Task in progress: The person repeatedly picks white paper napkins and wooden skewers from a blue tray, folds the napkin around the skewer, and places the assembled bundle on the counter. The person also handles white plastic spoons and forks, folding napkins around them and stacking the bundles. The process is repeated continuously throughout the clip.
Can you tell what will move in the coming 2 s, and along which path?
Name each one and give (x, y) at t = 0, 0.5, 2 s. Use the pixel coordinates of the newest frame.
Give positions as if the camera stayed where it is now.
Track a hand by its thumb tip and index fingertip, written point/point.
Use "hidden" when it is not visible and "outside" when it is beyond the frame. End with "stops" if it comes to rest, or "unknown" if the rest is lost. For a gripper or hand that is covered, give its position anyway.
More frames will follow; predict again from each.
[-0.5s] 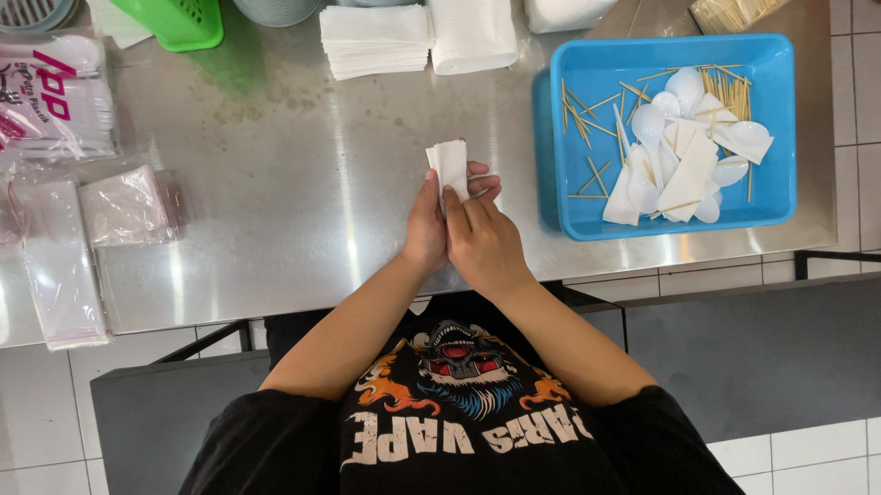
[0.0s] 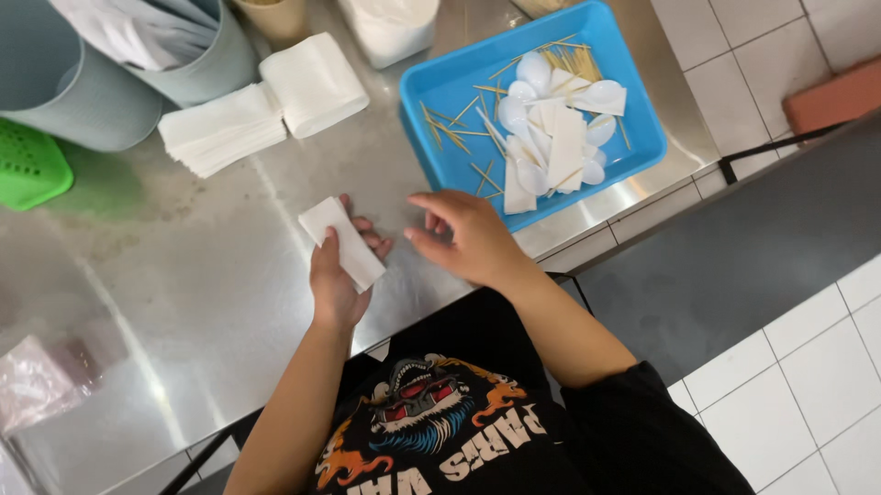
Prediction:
folded white paper napkin: (567, 148) (559, 137) (409, 184)
left hand: (330, 228)/(346, 200) (309, 232)/(352, 198) (307, 224)/(365, 201)
right hand: (410, 235)/(407, 200) (552, 135)/(581, 138) (432, 184)/(432, 181)

